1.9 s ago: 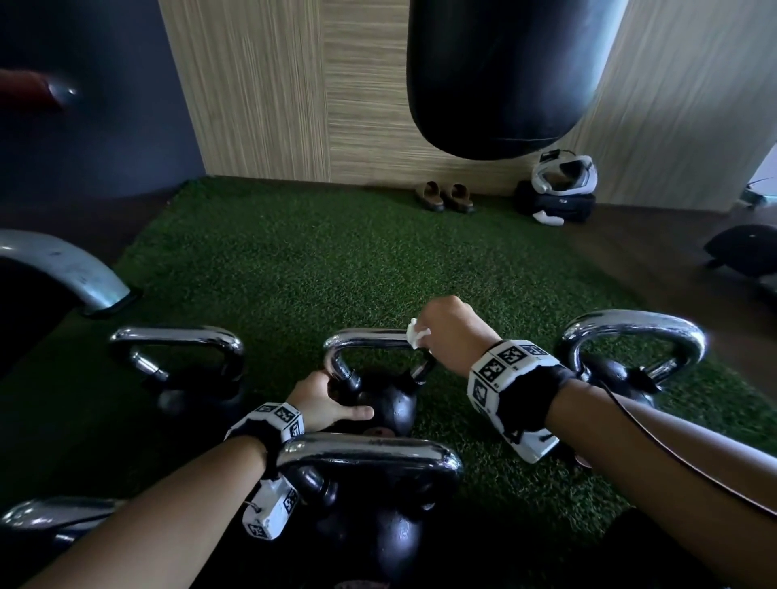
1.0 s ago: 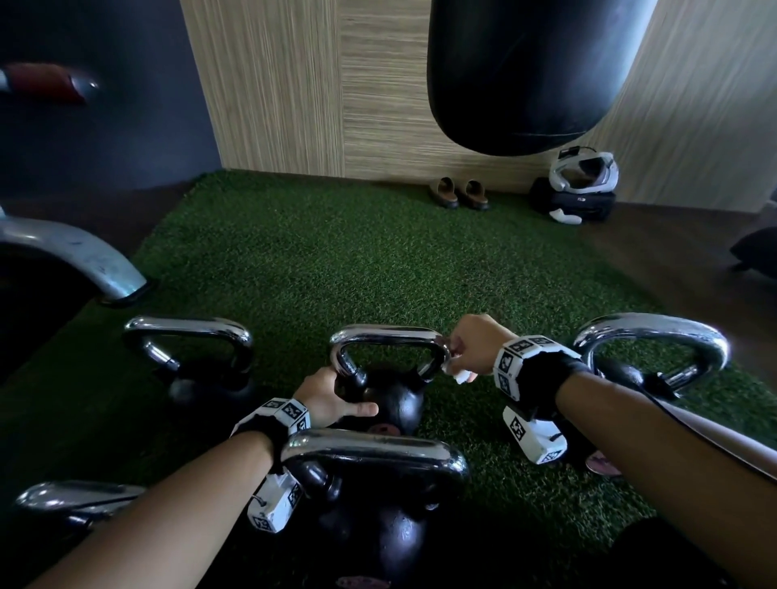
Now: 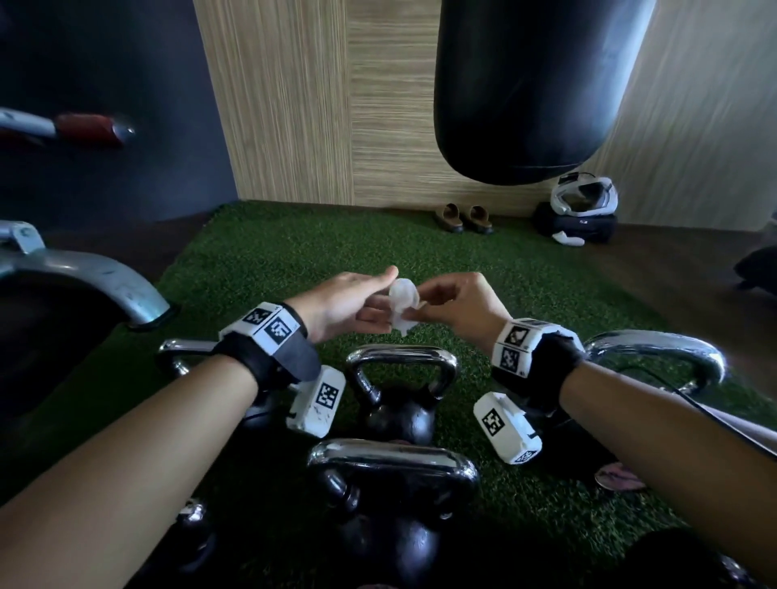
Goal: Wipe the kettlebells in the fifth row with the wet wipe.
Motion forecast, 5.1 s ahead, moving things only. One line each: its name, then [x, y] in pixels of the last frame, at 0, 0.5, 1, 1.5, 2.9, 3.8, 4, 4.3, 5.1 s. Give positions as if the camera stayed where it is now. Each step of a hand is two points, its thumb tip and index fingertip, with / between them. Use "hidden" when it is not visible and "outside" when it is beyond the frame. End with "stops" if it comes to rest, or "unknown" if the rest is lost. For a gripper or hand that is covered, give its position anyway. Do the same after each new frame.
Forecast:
white wet wipe: [403, 304] [400, 325] [385, 351] [359, 352] [387, 353] [391, 326] [389, 333] [397, 361] [401, 414]
left hand: [396, 276]/[406, 300] [404, 323]/[404, 304] [391, 353]/[393, 332] [349, 356]/[357, 337] [387, 356]/[388, 363] [391, 336]/[392, 321] [392, 338]/[388, 327] [393, 361]/[393, 353] [407, 426]/[392, 415]
right hand: [404, 315]/[410, 302] [469, 347]/[466, 347] [418, 402]/[427, 388] [414, 402]/[422, 386] [426, 415]/[419, 405] [407, 405]/[412, 388] [409, 404]/[412, 388] [410, 408]/[410, 391] [414, 410]/[414, 393]

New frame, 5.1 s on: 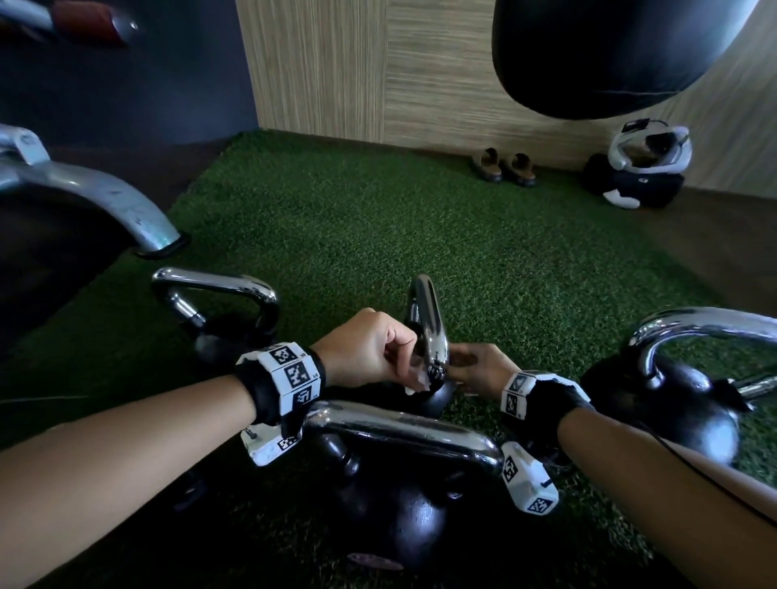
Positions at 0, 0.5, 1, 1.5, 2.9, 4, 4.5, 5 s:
white wet wipe: [416, 376] [394, 329] [423, 276] [471, 302] [439, 289] [431, 291] [422, 320] [420, 324]
small black kettlebell with chrome handle: [422, 355] [417, 350] [417, 350] [426, 352] [423, 347] [419, 339] stops
left hand: [422, 389]/[407, 376] [397, 341]/[377, 319] [410, 276]/[396, 246] [421, 405]/[409, 348] [433, 411]/[426, 346] [428, 392]/[425, 342] [432, 379]/[438, 325] [419, 385]/[436, 340]
right hand: [430, 370]/[432, 352] [454, 322]/[455, 310] [417, 283]/[420, 262] [464, 301]/[473, 293] [434, 295]/[440, 284] [429, 297]/[430, 290] [416, 328]/[426, 315] [419, 331]/[415, 316]

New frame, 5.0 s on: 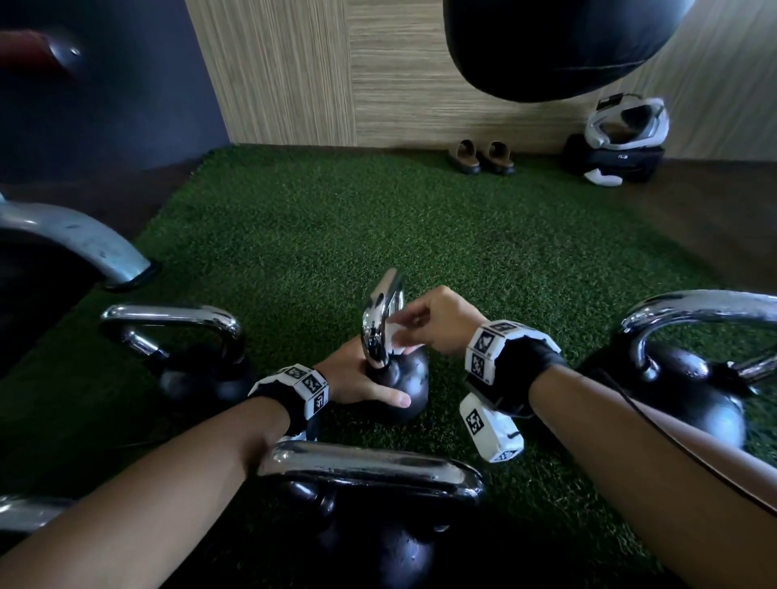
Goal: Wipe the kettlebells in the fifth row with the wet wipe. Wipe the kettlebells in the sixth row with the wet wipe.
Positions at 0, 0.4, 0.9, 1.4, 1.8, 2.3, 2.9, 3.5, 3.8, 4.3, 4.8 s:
white wet wipe: [395, 336] [390, 352] [397, 326] [403, 314] [408, 304] [409, 307] [416, 277] [445, 301] [451, 311] [455, 375] [428, 415]
small black kettlebell with chrome handle: [393, 353] [392, 357] [395, 356] [395, 356] [394, 355] [394, 360] [388, 367] [394, 367] [388, 366] [374, 366] [374, 366]
left hand: [402, 400]/[415, 351] [404, 412]/[409, 367] [405, 415]/[401, 340] [406, 419]/[406, 348] [410, 424]/[402, 365] [407, 426]/[405, 359] [401, 322]/[368, 338] [342, 347]/[374, 308] [342, 335]/[373, 284] [268, 462]/[302, 470] [366, 575]/[331, 464]
right hand: [394, 344]/[389, 328] [389, 359]/[375, 352] [393, 335]/[381, 328] [395, 322]/[399, 311] [402, 303]/[413, 297] [403, 308]/[413, 309] [422, 268]/[408, 257] [432, 314]/[426, 299] [434, 327]/[436, 312] [445, 395]/[439, 362] [427, 428]/[428, 409]

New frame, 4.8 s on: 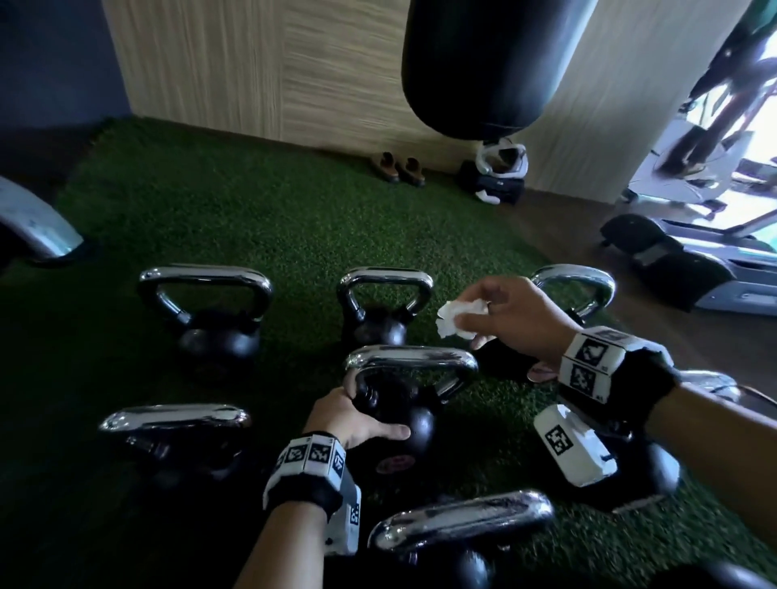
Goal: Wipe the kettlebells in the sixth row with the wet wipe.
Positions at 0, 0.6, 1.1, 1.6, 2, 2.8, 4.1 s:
white wet wipe: [459, 318] [426, 346] [472, 358] [464, 391] [474, 385] [459, 327] [363, 354]
left hand: [406, 434]/[352, 387] [418, 435]/[361, 405] [417, 434]/[351, 402] [414, 433]/[382, 413] [390, 435]/[361, 429] [454, 320]/[471, 332] [353, 356]/[367, 336]
right hand: [457, 326]/[459, 314] [425, 344]/[415, 338] [468, 350]/[464, 354] [462, 387]/[456, 381] [472, 387]/[471, 380] [453, 324]/[474, 292] [431, 409]/[430, 383]

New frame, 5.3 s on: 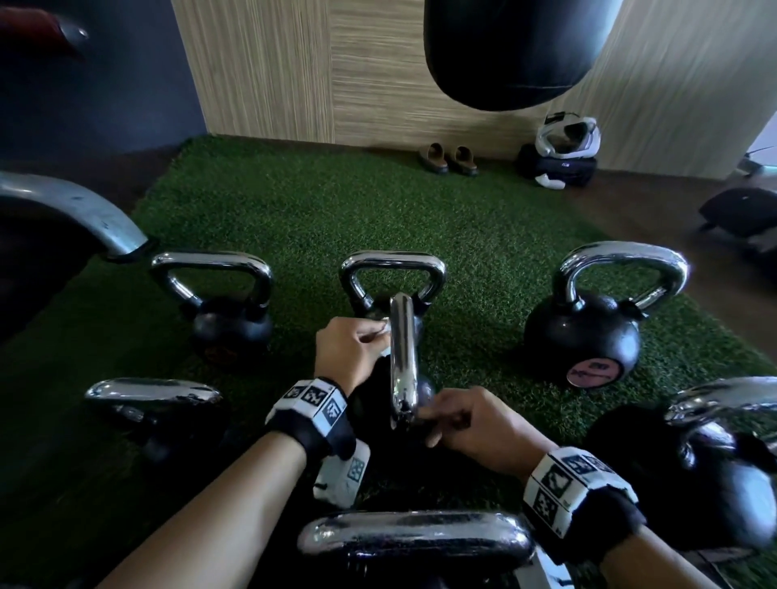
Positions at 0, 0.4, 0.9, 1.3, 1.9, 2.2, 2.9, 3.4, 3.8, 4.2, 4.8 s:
white wet wipe: [384, 336] [384, 333] [389, 301] [386, 343] [381, 406] [383, 421] [374, 287] [432, 304] [415, 341] [413, 328] [399, 307]
left hand: [390, 333]/[384, 324] [382, 336]/[378, 336] [384, 310]/[393, 292] [382, 347]/[387, 329] [379, 419]/[376, 405] [388, 437]/[381, 427] [376, 289]/[365, 284] [352, 356]/[362, 319] [430, 452]/[396, 346] [428, 432]/[404, 345] [417, 429]/[397, 358]
right hand: [437, 440]/[415, 424] [403, 405]/[412, 359] [407, 407]/[415, 363] [408, 408]/[414, 364] [410, 408]/[415, 363] [409, 407]/[415, 363] [387, 313]/[386, 275] [433, 310]/[439, 299] [411, 343]/[417, 337] [405, 336]/[410, 333] [407, 315]/[402, 300]

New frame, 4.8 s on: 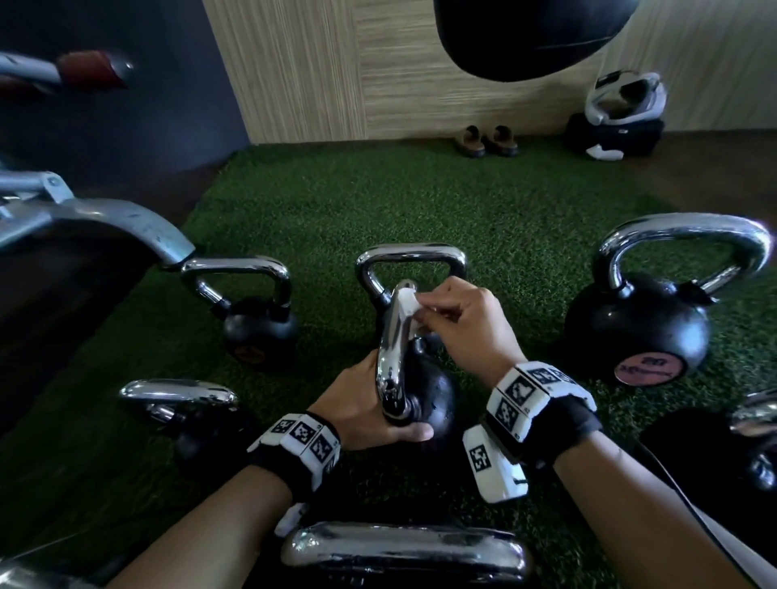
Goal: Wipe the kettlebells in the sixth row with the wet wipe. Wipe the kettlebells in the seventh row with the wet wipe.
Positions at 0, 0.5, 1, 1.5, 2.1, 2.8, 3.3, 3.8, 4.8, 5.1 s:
white wet wipe: [409, 302] [393, 317] [399, 361] [398, 377] [399, 359] [426, 307] [428, 318] [442, 309] [490, 336] [517, 351]
medium black kettlebell with chrome handle: [409, 370] [403, 366] [403, 368] [406, 371] [405, 372] [406, 377] [409, 377] [405, 387] [412, 403] [401, 403]
left hand: [432, 432]/[413, 356] [423, 409]/[422, 342] [420, 405]/[421, 369] [417, 422]/[404, 402] [411, 428]/[421, 348] [419, 445]/[412, 354] [416, 444]/[406, 351] [369, 403]/[393, 384] [358, 361]/[391, 308] [329, 356]/[354, 315]
right hand: [417, 311]/[412, 295] [392, 333]/[396, 325] [396, 362]/[392, 354] [395, 383]/[382, 376] [402, 367]/[393, 354] [409, 323]/[428, 321] [412, 329]/[425, 332] [441, 309]/[450, 304] [476, 373]/[478, 359] [510, 377]/[487, 355]

